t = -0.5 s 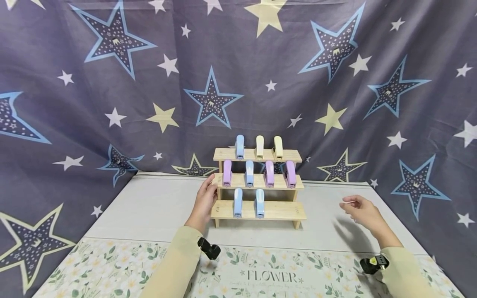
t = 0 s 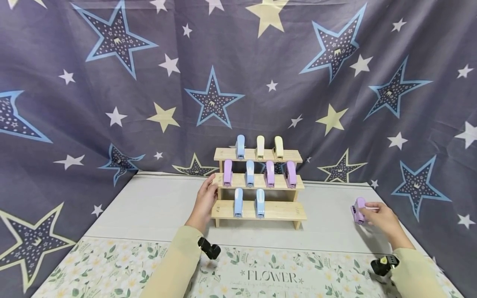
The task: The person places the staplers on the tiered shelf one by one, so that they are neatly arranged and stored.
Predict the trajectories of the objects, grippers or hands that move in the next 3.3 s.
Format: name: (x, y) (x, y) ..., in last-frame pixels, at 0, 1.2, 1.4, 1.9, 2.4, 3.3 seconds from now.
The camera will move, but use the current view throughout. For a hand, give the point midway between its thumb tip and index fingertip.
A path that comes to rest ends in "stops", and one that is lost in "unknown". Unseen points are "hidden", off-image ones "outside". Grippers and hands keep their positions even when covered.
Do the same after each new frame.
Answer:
purple stapler: (359, 210) (358, 211) (357, 212) (345, 212) (328, 208) (292, 206)
right hand: (358, 206) (354, 209) (353, 209) (340, 210) (323, 207) (288, 205)

